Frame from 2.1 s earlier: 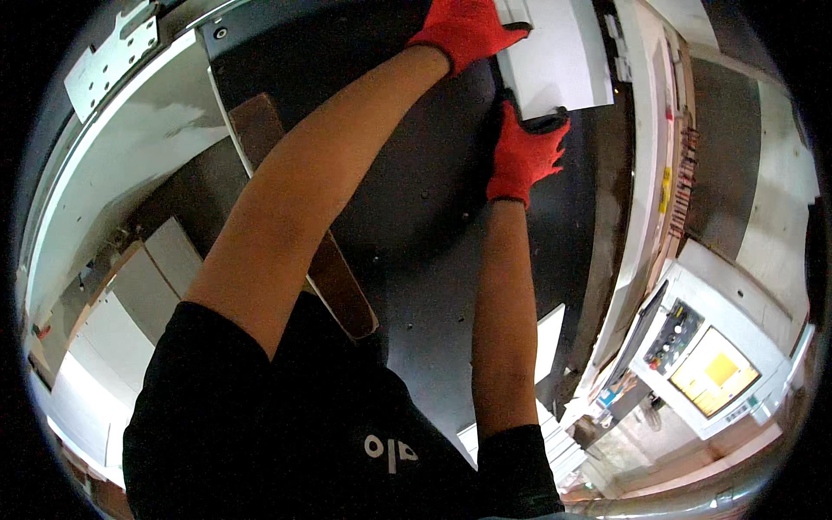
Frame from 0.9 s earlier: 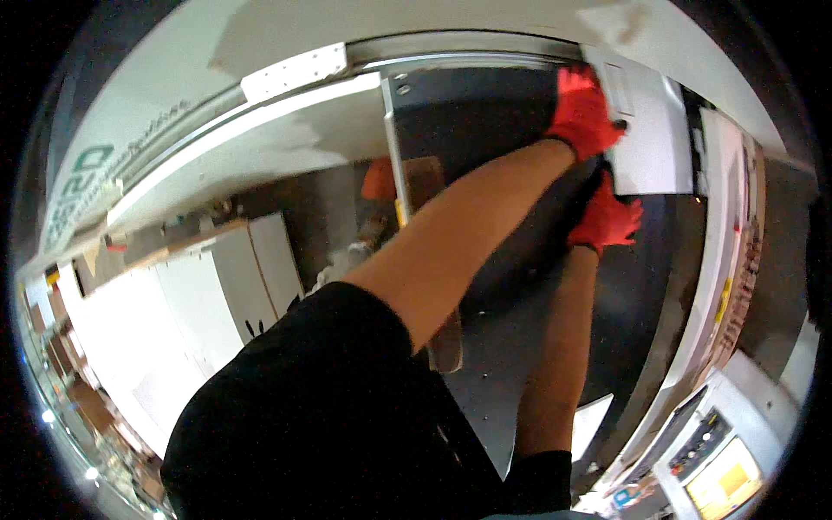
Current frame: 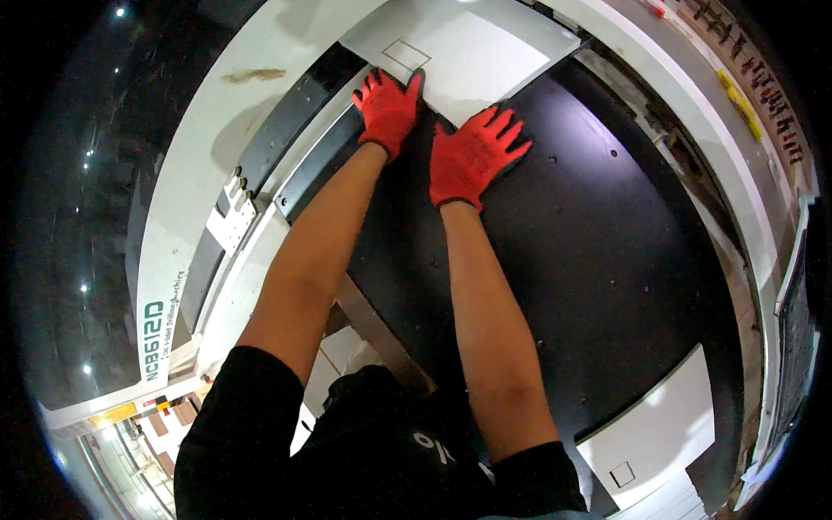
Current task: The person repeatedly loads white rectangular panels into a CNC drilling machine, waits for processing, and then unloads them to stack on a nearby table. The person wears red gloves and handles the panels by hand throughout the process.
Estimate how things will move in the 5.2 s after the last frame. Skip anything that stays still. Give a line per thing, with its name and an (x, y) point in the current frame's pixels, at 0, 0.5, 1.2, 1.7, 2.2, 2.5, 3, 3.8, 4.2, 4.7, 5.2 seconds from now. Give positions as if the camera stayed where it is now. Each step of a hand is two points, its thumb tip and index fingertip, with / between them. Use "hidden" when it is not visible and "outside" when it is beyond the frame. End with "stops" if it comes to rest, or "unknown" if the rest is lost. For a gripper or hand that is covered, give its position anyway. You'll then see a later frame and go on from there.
white panel with rectangular cutout: (653, 432) (653, 432) (653, 432) (653, 432) (653, 432) (653, 432) (653, 432) (649, 395) (698, 417) hidden hidden
small white rectangular offcut: (621, 474) (621, 474) (621, 474) (621, 474) (621, 474) (621, 474) (621, 474) (603, 508) outside (592, 452) (589, 441)
left hand: (419, 78)/(375, 70) (423, 76)/(378, 70) (425, 77)/(380, 69) (430, 77)/(384, 67) (477, 109)/(473, 69) (480, 151)/(484, 111) (477, 240)/(493, 189) (608, 361)/(604, 353) outside (573, 456)/(615, 454) (572, 438)/(600, 441)
right hand: (442, 123)/(498, 106) (445, 122)/(502, 105) (444, 122)/(503, 104) (448, 125)/(506, 110) (465, 128)/(518, 112) (461, 182)/(481, 162) (567, 376)/(603, 367) (593, 466)/(629, 473) (583, 483)/(596, 500) outside unknown

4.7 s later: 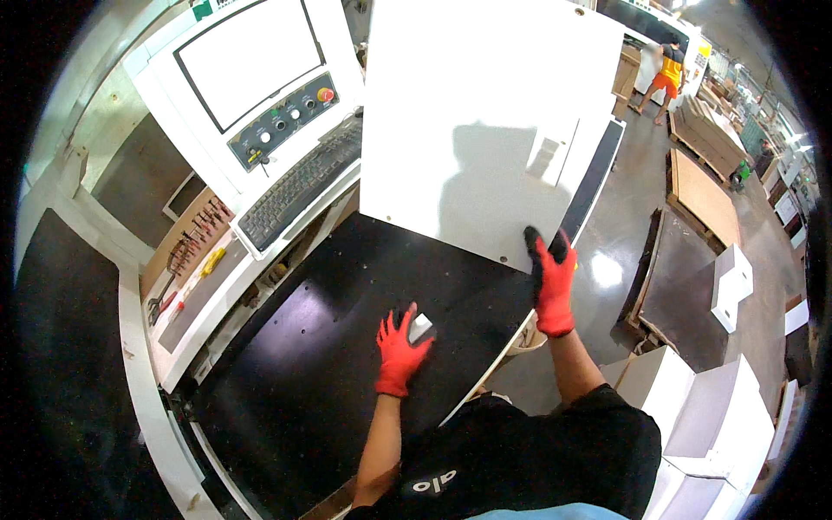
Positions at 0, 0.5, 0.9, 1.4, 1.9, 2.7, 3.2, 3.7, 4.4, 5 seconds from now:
white panel with rectangular cutout: (481, 130) (538, 118) (543, 109) (541, 102) stops
small white rectangular offcut: (420, 328) (422, 330) (420, 332) (409, 336) (503, 287) hidden hidden hidden hidden hidden
left hand: (432, 340)/(415, 307) (425, 345)/(416, 322) (427, 346)/(419, 322) (424, 344)/(401, 317) (439, 362)/(421, 327) (436, 357)/(420, 323) (435, 357)/(418, 327) (444, 386)/(431, 351) (435, 406)/(424, 372) (438, 408)/(428, 373)
right hand: (535, 236)/(537, 224) (582, 190)/(611, 179) (520, 147)/(537, 126) (493, 171)/(510, 142) (517, 291)/(528, 278) (530, 297)/(553, 283) (444, 309)/(454, 285) (450, 342)/(459, 318) (448, 350)/(463, 333) (453, 347)/(467, 327)

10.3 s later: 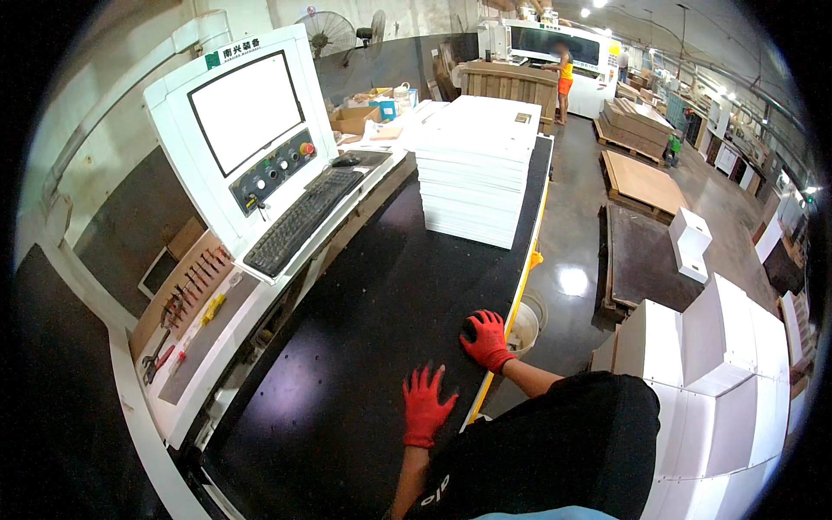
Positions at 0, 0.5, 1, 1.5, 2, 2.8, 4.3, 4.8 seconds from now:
white panel with rectangular cutout: hidden hidden hidden hidden hidden (252, 429) (373, 318) hidden
left hand: (458, 395)/(443, 367) (457, 394)/(443, 366) (459, 388)/(441, 359) (445, 371)/(416, 348) (383, 417)/(336, 408) (250, 478)/(242, 489) (341, 509)/outside (581, 511)/(610, 519)
right hand: (462, 337)/(468, 318) (463, 337)/(469, 318) (470, 328)/(476, 311) (446, 319)/(452, 300) (390, 321)/(393, 301) (295, 416)/(289, 370) (352, 366)/(333, 359) (327, 432)/(306, 419)

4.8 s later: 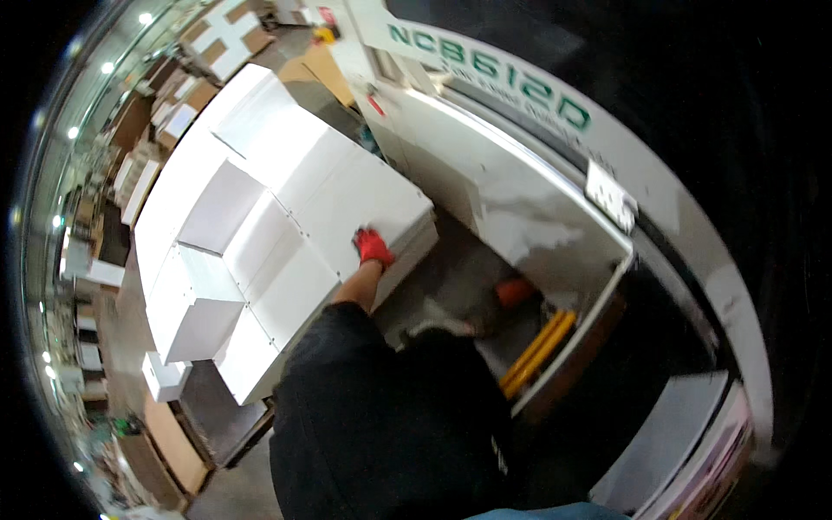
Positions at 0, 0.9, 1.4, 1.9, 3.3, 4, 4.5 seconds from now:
white panel with scored rectangle: (663, 442) (663, 442) (661, 450) (704, 444) (697, 406) (711, 390) (713, 376)
plain white panel: (364, 211) (354, 206) (452, 210) (648, 355) (692, 414) hidden hidden
left hand: (395, 257)/(371, 227) (352, 233)/(349, 219) (383, 214)/(379, 198) (573, 278)/(581, 253) (658, 373)/(670, 330) (694, 346)/(701, 309) (681, 354)/(685, 326)
right hand: (614, 459)/(628, 471) (647, 438)/(658, 449) outside (622, 489)/(634, 503) (632, 396)/(647, 414) (668, 369)/(682, 397) (668, 363)/(680, 394)

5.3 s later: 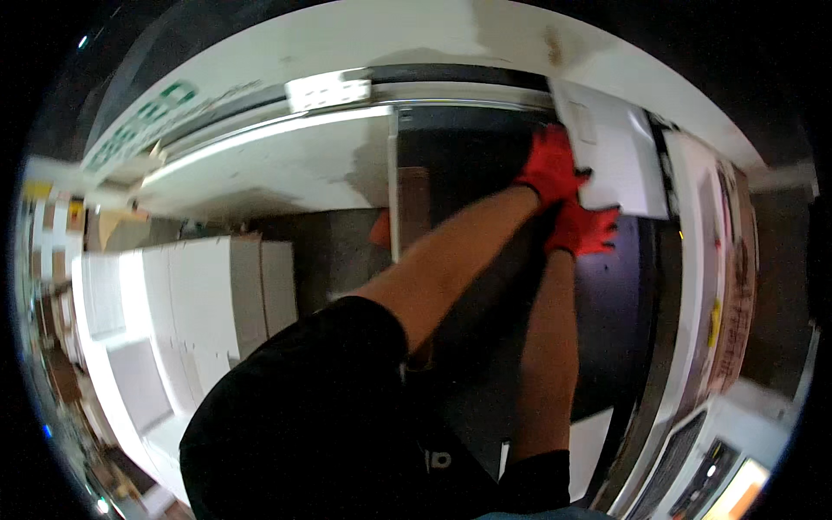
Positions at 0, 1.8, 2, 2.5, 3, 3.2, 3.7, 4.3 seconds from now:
white panel with rectangular cutout: (585, 452) (585, 452) (585, 452) (585, 452) (546, 482) (550, 468) (547, 455) (519, 434)
white panel with scored rectangle: (614, 149) (617, 172) (625, 168) hidden hidden hidden hidden hidden
small white rectangular offcut: (519, 489) (519, 489) (519, 489) (519, 489) (513, 494) (520, 481) (494, 497) hidden
left hand: (588, 176)/(567, 136) (582, 162)/(554, 120) (600, 168)/(569, 126) (577, 156)/(565, 124) (563, 248)/(588, 216) (518, 383)/(561, 371) (482, 421)/(519, 422) (447, 393)/(482, 394)
right hand: (576, 183)/(621, 207) (569, 186)/(613, 210) (574, 222)/(609, 227) (515, 279)/(546, 281) (513, 466)/(520, 483) (519, 464)/(522, 484) (492, 494)/(499, 499) (394, 517)/(391, 519)

